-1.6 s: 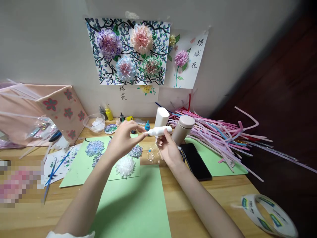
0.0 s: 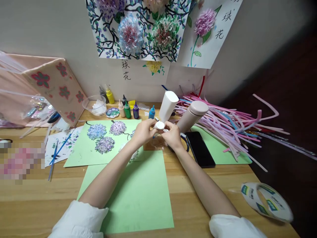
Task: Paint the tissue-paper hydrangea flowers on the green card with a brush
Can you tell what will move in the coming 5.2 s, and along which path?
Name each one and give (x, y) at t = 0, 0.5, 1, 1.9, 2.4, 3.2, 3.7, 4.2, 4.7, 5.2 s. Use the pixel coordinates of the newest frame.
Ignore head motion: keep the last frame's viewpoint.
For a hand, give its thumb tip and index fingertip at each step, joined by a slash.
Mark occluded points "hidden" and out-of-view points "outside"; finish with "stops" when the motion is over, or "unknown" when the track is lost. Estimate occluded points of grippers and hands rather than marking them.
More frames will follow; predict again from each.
small white paint bottle: (159, 127) (159, 128) (159, 127) (156, 113) (154, 113) (142, 112) (145, 114) (146, 117) stops
clear plastic palette: (156, 143) (156, 143) (156, 143) (156, 143) (156, 143) (156, 143) (156, 143) (158, 142) (158, 136) (75, 153)
small white paper scrap: (159, 133) (159, 133) (159, 133) (159, 133) (159, 133) (159, 133) (159, 133) (159, 133) (159, 133) (96, 148)
left hand: (156, 129)/(158, 129) (153, 130)/(157, 130) (156, 129)/(159, 128) (160, 118)/(162, 115) (159, 120)/(158, 118) (144, 115)/(144, 115) (147, 116)/(144, 111) (153, 151)/(152, 161) (153, 154)/(156, 153) (44, 168)/(70, 152)
right hand: (158, 130)/(161, 131) (157, 129)/(162, 131) (157, 128)/(161, 130) (158, 124)/(158, 118) (157, 126)/(156, 122) (168, 118)/(164, 119) (173, 132)/(174, 134) (173, 137)/(173, 137) (172, 133)/(173, 141) (92, 147)/(96, 153)

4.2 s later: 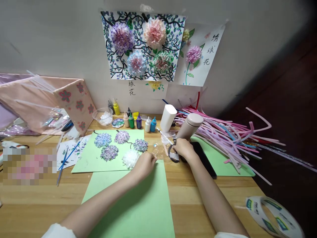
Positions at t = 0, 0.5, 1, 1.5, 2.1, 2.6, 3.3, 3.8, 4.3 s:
clear plastic palette: (159, 151) (158, 144) (85, 157) (46, 159) (54, 159) (44, 165) (62, 169) (75, 188) (82, 186)
blue paintbrush: (62, 166) (62, 166) (62, 166) (62, 166) (62, 166) (64, 171) (95, 169) (106, 188) (112, 170)
small white paper scrap: hidden (153, 148) (73, 165) (41, 160) (45, 160) hidden hidden (61, 170) (69, 169)
left hand: (155, 160)/(153, 169) (154, 159)/(158, 160) (62, 167)/(82, 156) (40, 163)/(51, 159) (38, 164)/(43, 164) (27, 159)/(29, 168) (46, 160)/(48, 168) (73, 166)/(69, 171) (75, 166)/(75, 171)
right hand: (174, 147)/(174, 147) (172, 142)/(173, 149) (101, 152)/(103, 158) (52, 168)/(63, 169) (50, 172)/(60, 175) (69, 163)/(66, 164) (99, 170)/(89, 172) (113, 191)/(102, 192) (105, 181)/(105, 180)

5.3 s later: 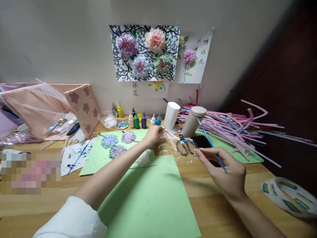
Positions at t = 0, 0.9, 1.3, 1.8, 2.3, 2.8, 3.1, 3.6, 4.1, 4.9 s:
clear plastic palette: (176, 152) (110, 167) (105, 170) (105, 172) (105, 175) (106, 176) stops
blue paintbrush: (212, 145) (130, 156) (123, 164) (124, 165) stops
left hand: (165, 131)/(166, 132) (87, 154)/(96, 157) (91, 158)/(97, 157) (93, 159)/(100, 158) (95, 160)/(101, 161) (95, 161)/(101, 162) stops
right hand: (198, 153)/(200, 152) (133, 159)/(123, 151) (130, 170)/(123, 169) (130, 170)/(123, 169) (130, 168)/(124, 169) (130, 170)/(123, 172) (132, 167)/(125, 169) stops

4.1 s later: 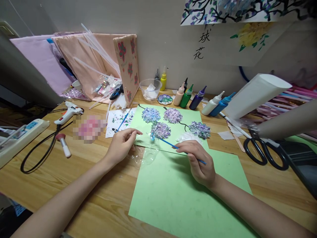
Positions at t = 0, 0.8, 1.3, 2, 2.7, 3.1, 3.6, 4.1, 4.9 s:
right hand: (190, 155)/(178, 154) (190, 153)/(178, 154) (189, 151)/(178, 153) (191, 151)/(179, 152) (193, 150)/(180, 152) (192, 153)/(179, 156) (192, 152)/(180, 155) (192, 149)/(181, 153) (194, 153)/(184, 158)

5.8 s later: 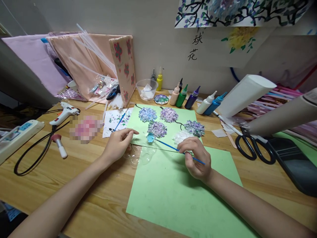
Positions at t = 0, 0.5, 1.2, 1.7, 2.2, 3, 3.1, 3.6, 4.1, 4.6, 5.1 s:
clear plastic palette: (143, 150) (143, 150) (164, 158) (160, 150) (161, 151) stops
blue paintbrush: (179, 151) (178, 151) (228, 140) (220, 135) (220, 136) (214, 140) (215, 142) (216, 144) (217, 145) (219, 145) (218, 148)
left hand: (134, 132)/(138, 135) (134, 132)/(138, 134) (153, 137)/(155, 141) (147, 133)/(151, 138) (148, 133)/(153, 140) stops
right hand: (186, 153)/(180, 155) (189, 153)/(180, 156) (235, 135)/(226, 139) (229, 132)/(219, 136) (228, 133)/(221, 137) (223, 139)/(215, 139) (225, 140)/(216, 142) (224, 144)/(215, 145) (225, 145)/(216, 145) (228, 146)/(217, 147) (225, 148)/(215, 149)

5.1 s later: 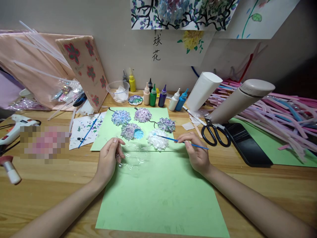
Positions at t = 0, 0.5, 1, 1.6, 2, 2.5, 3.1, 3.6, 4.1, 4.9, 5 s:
blue paintbrush: (181, 142) (180, 141) (177, 145) (177, 146) (182, 144) (178, 141) (177, 142) (178, 140) (175, 144) (174, 146) (171, 146)
right hand: (186, 142)/(179, 144) (187, 141)/(179, 143) (184, 151)/(176, 148) (184, 151)/(174, 146) (188, 144)/(179, 144) (184, 142)/(175, 141) (182, 144)/(173, 142) (182, 143)/(174, 140) (181, 145)/(173, 146) (182, 152)/(171, 148) (179, 151)/(169, 148)

